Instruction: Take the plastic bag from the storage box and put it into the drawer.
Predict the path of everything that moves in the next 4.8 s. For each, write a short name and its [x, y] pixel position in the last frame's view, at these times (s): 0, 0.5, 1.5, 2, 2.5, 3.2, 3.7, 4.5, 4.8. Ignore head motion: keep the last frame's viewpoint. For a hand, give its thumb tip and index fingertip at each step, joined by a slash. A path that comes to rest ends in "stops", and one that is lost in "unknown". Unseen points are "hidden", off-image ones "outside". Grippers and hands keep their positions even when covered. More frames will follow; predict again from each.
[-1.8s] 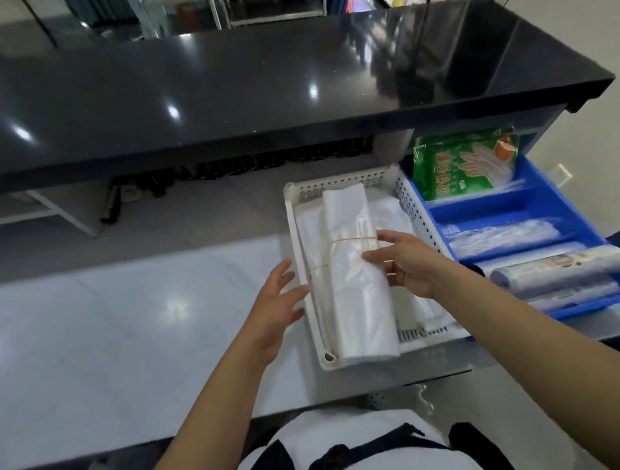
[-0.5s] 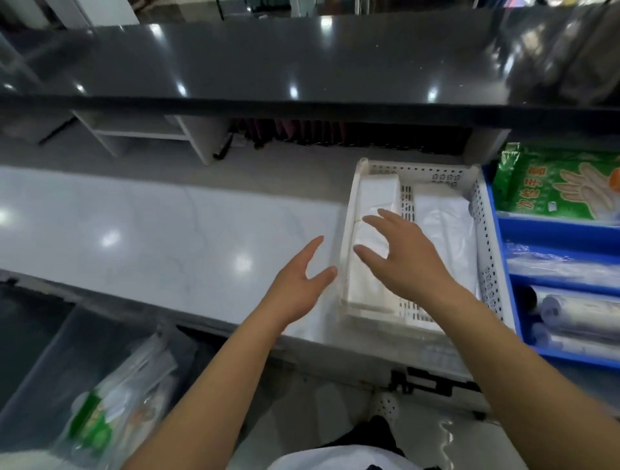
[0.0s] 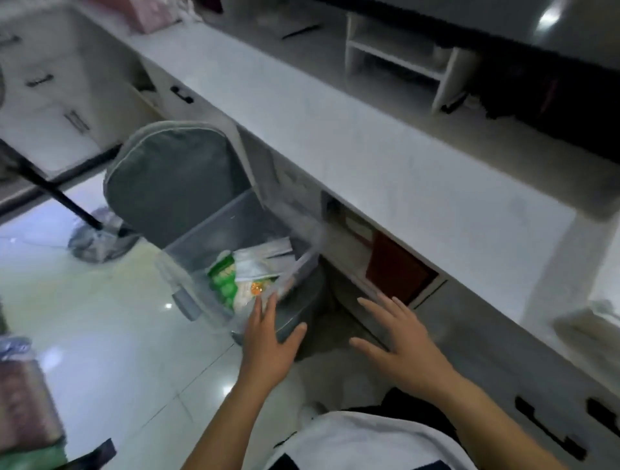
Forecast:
folded translucent plastic bag bundle: [265, 267] [265, 267] [267, 260] [259, 244] [255, 231] [291, 238] [282, 223] [233, 205] [235, 249]
narrow clear plastic bag bundle: [263, 251] [263, 251] [263, 251] [263, 251] [263, 251] [271, 252] [251, 251] [227, 205] [228, 245]
left hand: [304, 320]/[273, 289] [232, 319]/[206, 306] [258, 281]/[265, 265] [246, 254]/[256, 250] [248, 253]/[255, 248] [263, 254]/[261, 246] [249, 254]/[246, 252] [217, 211]/[221, 193] [222, 252]/[230, 231]
right hand: [349, 338]/[358, 294] [267, 281]/[274, 260] [294, 266]/[298, 262] [261, 240]/[265, 235] [253, 242]/[251, 241] [295, 246]/[291, 240] [289, 234]/[286, 224] [244, 196]/[238, 185] [232, 239]/[239, 228]

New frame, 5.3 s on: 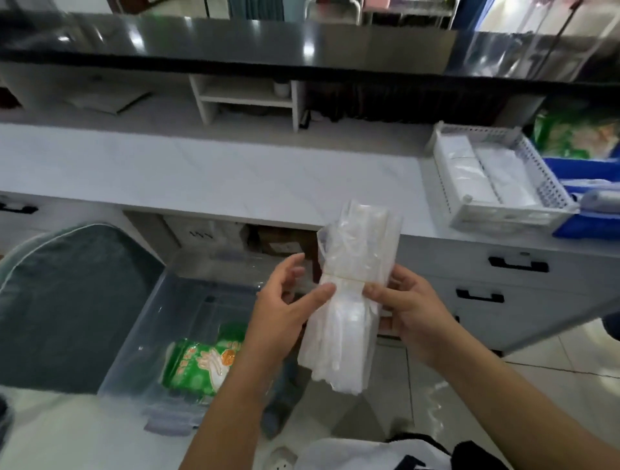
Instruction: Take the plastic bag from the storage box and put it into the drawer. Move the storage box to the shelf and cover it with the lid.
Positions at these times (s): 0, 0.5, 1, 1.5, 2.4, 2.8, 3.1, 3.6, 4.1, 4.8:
folded translucent plastic bag bundle: [355, 294] [539, 280] outside outside [600, 162] [578, 185] [581, 176] [587, 171] stops
narrow clear plastic bag bundle: [346, 291] [539, 277] outside outside [601, 158] [579, 179] [582, 170] [586, 164] stops
left hand: [337, 286]/[316, 257] [546, 302]/[518, 261] outside outside [588, 149]/[589, 149] [561, 169]/[563, 172] [570, 163]/[566, 164] [582, 167]/[580, 154] [607, 181]/[593, 163] outside/[567, 242]
right hand: [365, 289]/[358, 266] [561, 278]/[554, 251] outside outside outside/[608, 141] [617, 179]/[600, 175] [619, 167]/[599, 164] [617, 170]/[610, 160] outside outside/[602, 228]

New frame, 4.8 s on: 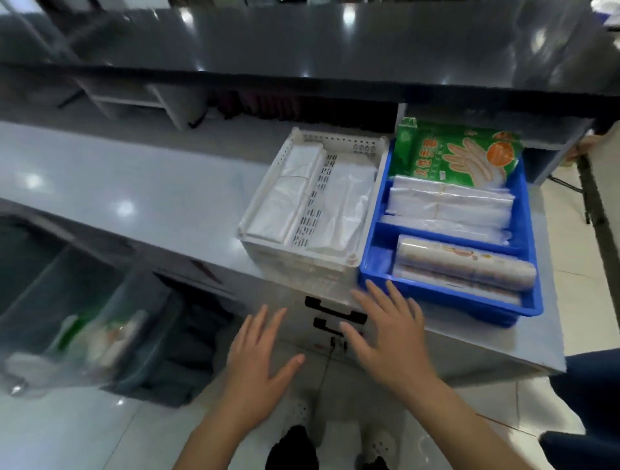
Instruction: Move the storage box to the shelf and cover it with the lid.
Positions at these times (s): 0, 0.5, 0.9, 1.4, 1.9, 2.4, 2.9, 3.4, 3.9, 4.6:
clear plastic storage box: [82, 325] [82, 325] [82, 325] [82, 325] [88, 323] [87, 327] [59, 361] [127, 399] outside outside
left hand: [303, 356]/[279, 306] [79, 415]/[59, 381] outside outside outside outside outside [28, 356]/[35, 360] [213, 384]/[206, 392] [511, 467]/[494, 446]
right hand: [340, 324]/[345, 294] [67, 403]/[112, 349] [17, 394]/[46, 354] [49, 296]/[76, 280] [86, 267]/[98, 242] [84, 252]/[111, 256] [88, 294]/[98, 315] [161, 419]/[152, 440] outside outside

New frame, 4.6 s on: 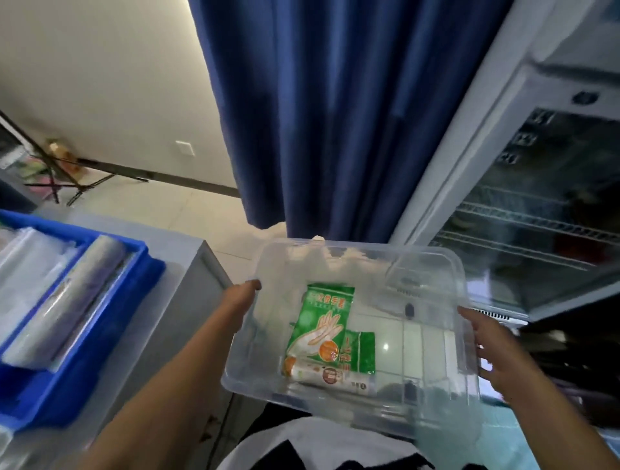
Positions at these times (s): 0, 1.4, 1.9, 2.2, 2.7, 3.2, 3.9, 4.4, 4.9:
clear plastic storage box: [354, 334] [182, 139] [87, 107] [27, 106] outside outside outside outside outside
left hand: [261, 289]/[255, 295] [109, 147]/[109, 159] outside/[1, 139] outside outside outside outside outside outside
right hand: [455, 312]/[453, 321] [194, 74]/[206, 84] [92, 42]/[104, 50] [39, 50]/[40, 48] outside outside outside outside outside

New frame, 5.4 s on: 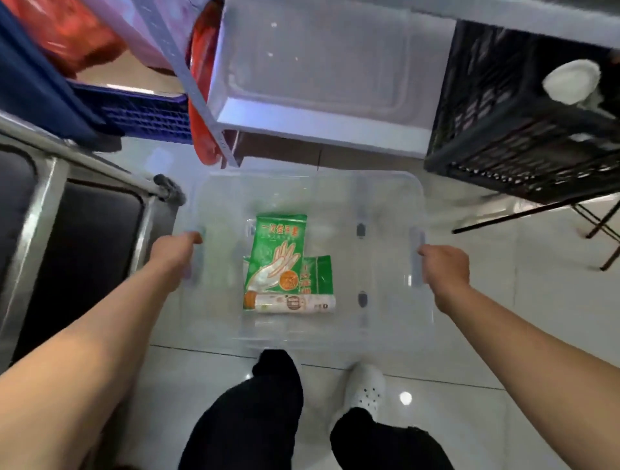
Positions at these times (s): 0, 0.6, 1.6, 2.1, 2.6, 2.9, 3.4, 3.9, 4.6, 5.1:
clear plastic storage box: [308, 260] [299, 226] [305, 239] stops
clear plastic box lid: [315, 53] [315, 53] [320, 98] [343, 117] [351, 131] [317, 227] [299, 228] [307, 233] [310, 231] [306, 227]
left hand: [202, 239]/[198, 247] [217, 208]/[215, 205] [248, 231]/[232, 198] [231, 201]/[183, 173] [229, 182]/[219, 167] [223, 211]/[218, 207] [213, 219]/[205, 208] [227, 225]/[216, 210] [223, 226]/[217, 212] [221, 220]/[216, 211]
right hand: [419, 250]/[417, 261] [380, 223]/[385, 209] [356, 145]/[349, 137] [396, 146]/[383, 132] [460, 67]/outside [372, 151]/[379, 128] [358, 188]/[370, 164] [379, 229]/[406, 208] [380, 233]/[392, 220] [381, 233]/[386, 224]

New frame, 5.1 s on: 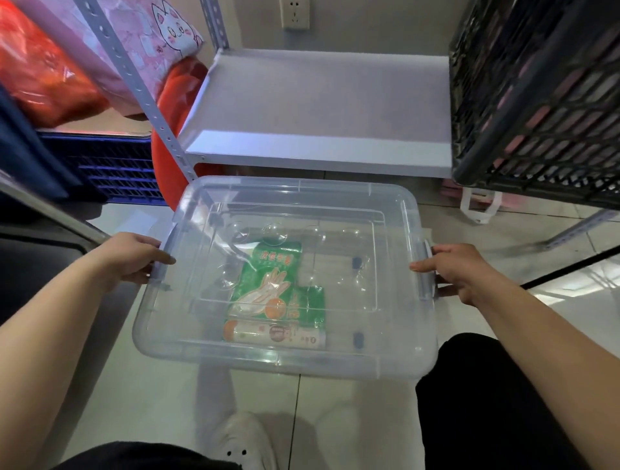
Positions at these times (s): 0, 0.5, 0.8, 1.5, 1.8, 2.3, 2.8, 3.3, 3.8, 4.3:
clear plastic storage box: [289, 286] [289, 286] [289, 285] [294, 274] [334, 194] [345, 103] [343, 104] [328, 65] [336, 32] [338, 28]
clear plastic box lid: [291, 266] [288, 268] [289, 268] [293, 249] [326, 159] [337, 74] [338, 72] [327, 15] outside outside
left hand: [172, 267]/[168, 258] [176, 261]/[167, 251] [176, 263]/[168, 250] [144, 317]/[152, 280] [48, 270]/[96, 210] [101, 168]/[87, 97] [167, 228]/[123, 127] [152, 190]/[139, 96] [206, 28]/outside [254, 76]/outside
right hand: [410, 273]/[415, 262] [407, 267]/[412, 256] [407, 270]/[412, 263] [437, 263]/[435, 252] [582, 185]/[573, 112] [550, 100]/[559, 56] [529, 94]/[553, 48] [445, 199]/[433, 158] [460, 47]/outside [396, 70]/outside

